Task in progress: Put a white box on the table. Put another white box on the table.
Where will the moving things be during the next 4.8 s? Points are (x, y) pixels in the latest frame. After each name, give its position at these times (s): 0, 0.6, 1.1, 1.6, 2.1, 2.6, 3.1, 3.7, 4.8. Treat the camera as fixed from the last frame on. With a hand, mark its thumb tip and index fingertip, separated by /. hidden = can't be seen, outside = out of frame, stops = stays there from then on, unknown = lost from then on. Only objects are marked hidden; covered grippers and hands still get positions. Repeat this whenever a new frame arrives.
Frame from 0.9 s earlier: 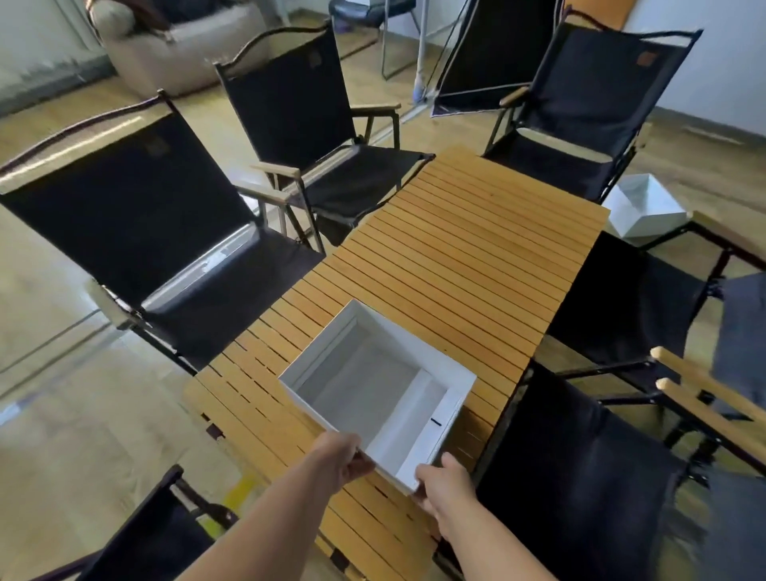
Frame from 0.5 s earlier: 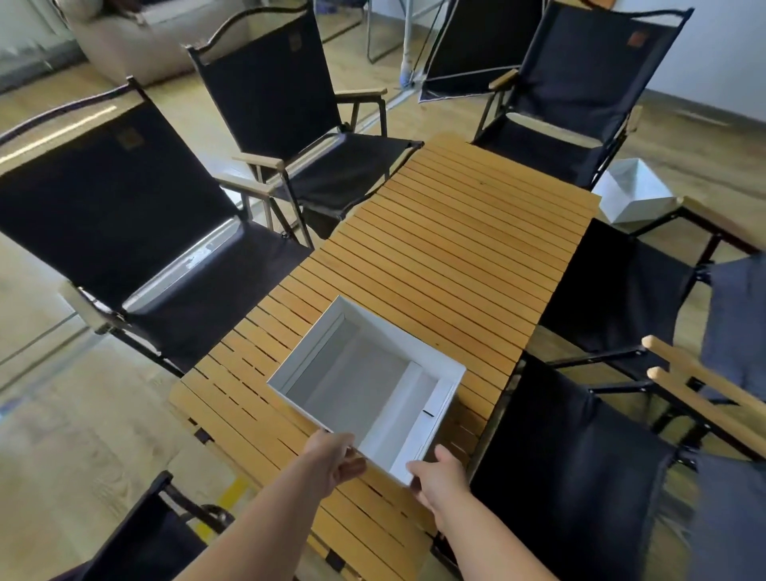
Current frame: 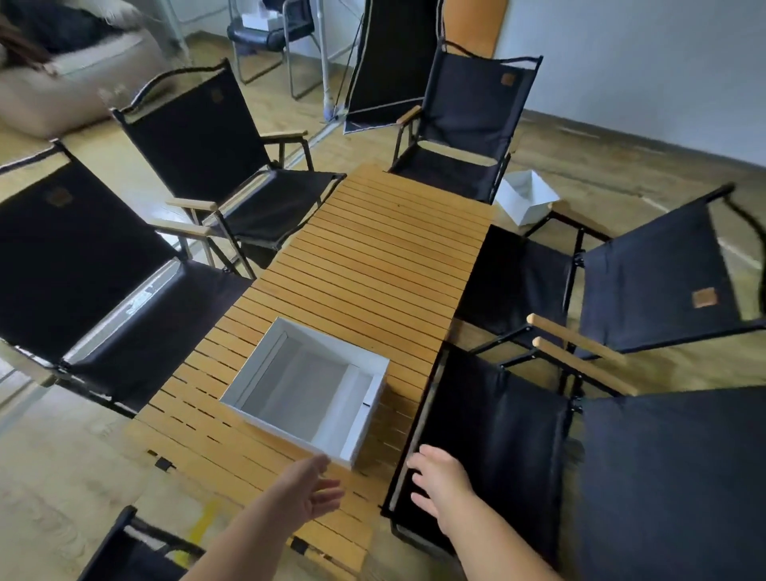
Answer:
left hand: (331, 465)/(333, 476) outside outside outside outside outside outside outside (624, 107)/(627, 109)
right hand: (412, 468)/(417, 450) outside outside outside outside outside outside outside (646, 104)/(641, 111)

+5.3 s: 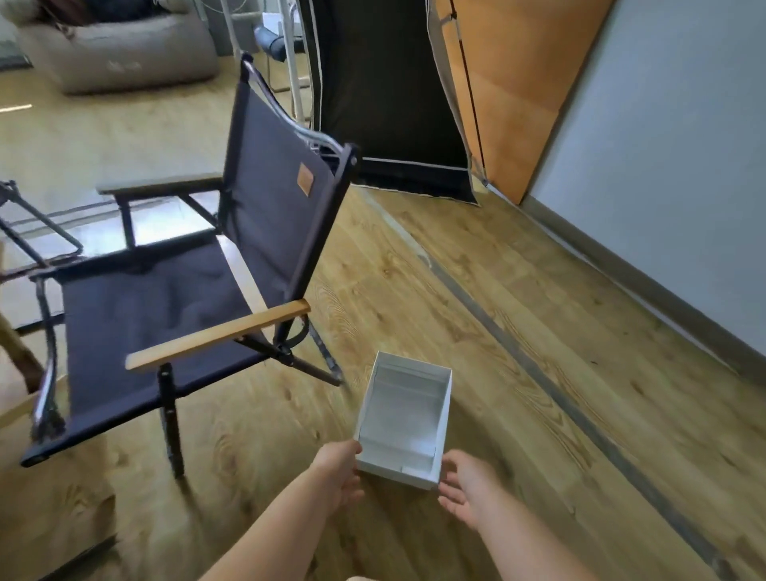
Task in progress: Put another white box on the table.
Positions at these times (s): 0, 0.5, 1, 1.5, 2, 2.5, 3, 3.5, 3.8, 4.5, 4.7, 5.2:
white open box: (405, 419) (404, 419) (403, 419) (420, 415) (416, 358) outside outside hidden hidden outside outside outside
left hand: (359, 450)/(355, 453) (356, 444)/(355, 440) (352, 453)/(347, 455) (358, 465)/(370, 464) (285, 457)/(302, 437) outside unknown
right hand: (441, 460)/(444, 463) (431, 481)/(426, 473) (433, 480)/(430, 474) (465, 482)/(453, 469) (535, 497)/(507, 459) (112, 421)/(109, 381) outside unknown

